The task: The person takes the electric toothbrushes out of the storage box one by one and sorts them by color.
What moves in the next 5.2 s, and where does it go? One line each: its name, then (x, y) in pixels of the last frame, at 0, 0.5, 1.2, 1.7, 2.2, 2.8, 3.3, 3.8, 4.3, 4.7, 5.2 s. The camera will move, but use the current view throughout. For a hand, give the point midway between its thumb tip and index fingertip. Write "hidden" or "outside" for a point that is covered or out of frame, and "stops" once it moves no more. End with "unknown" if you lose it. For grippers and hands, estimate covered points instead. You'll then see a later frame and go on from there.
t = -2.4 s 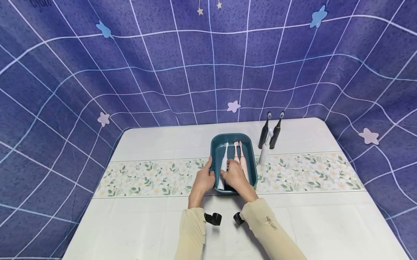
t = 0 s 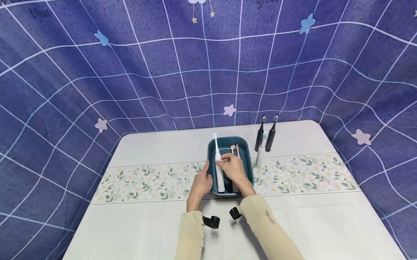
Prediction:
white electric toothbrush: (218, 163) (221, 160) (226, 158) (233, 157) (242, 157) (258, 159) (272, 159) (274, 154) (273, 150) stops
right hand: (214, 159) (216, 157) (222, 154) (229, 155) (239, 155) (256, 157) (270, 157) (272, 151) stops

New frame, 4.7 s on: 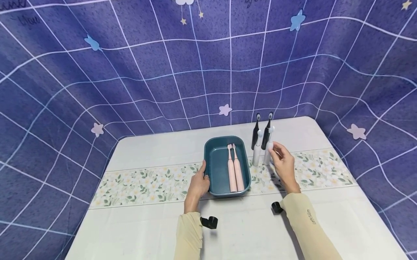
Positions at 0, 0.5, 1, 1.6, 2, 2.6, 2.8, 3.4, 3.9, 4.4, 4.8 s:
pink electric toothbrush: (231, 168) (231, 168) (231, 168) (231, 168) (231, 168) (231, 168) (231, 168) (228, 169) (221, 169) (213, 170) (211, 169)
right hand: (266, 146) (267, 147) (269, 147) (275, 150) (256, 159) (226, 169) (224, 169) (223, 171) (218, 171) (212, 171) (208, 171)

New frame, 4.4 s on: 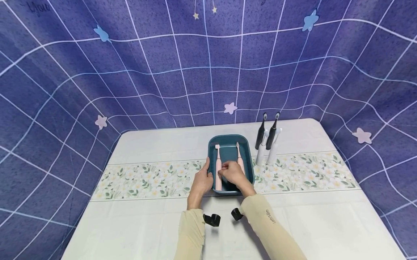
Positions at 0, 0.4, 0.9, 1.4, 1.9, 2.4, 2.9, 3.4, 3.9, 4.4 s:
pink electric toothbrush: (218, 168) (217, 166) (216, 166) (219, 161) (223, 155) (233, 153) (247, 153) (265, 155) (266, 162) (264, 166)
right hand: (216, 168) (212, 168) (212, 167) (215, 159) (219, 155) (230, 155) (245, 155) (262, 156) (263, 163) (261, 167)

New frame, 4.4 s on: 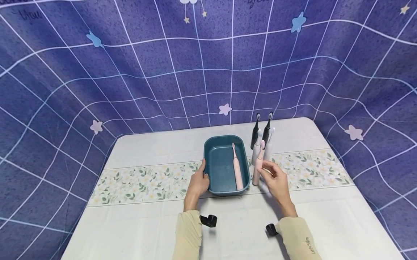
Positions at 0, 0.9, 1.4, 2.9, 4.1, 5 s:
right hand: (256, 166) (256, 171) (257, 173) (257, 180) (229, 170) (227, 168)

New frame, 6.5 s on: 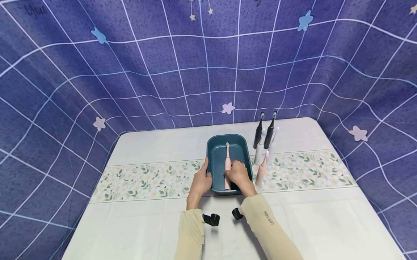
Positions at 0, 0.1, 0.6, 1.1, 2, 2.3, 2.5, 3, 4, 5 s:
pink electric toothbrush: (227, 166) (227, 166) (224, 166) (223, 160) (222, 156) (224, 159) (226, 163) (239, 172) (272, 177) (275, 164)
right hand: (223, 169) (222, 170) (222, 169) (219, 162) (219, 160) (221, 165) (224, 169) (236, 179) (268, 182) (271, 168)

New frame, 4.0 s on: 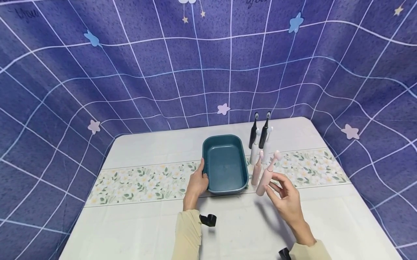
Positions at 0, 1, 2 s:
pink electric toothbrush: (267, 176) (269, 163) (269, 165)
right hand: (263, 181) (266, 167) (266, 170)

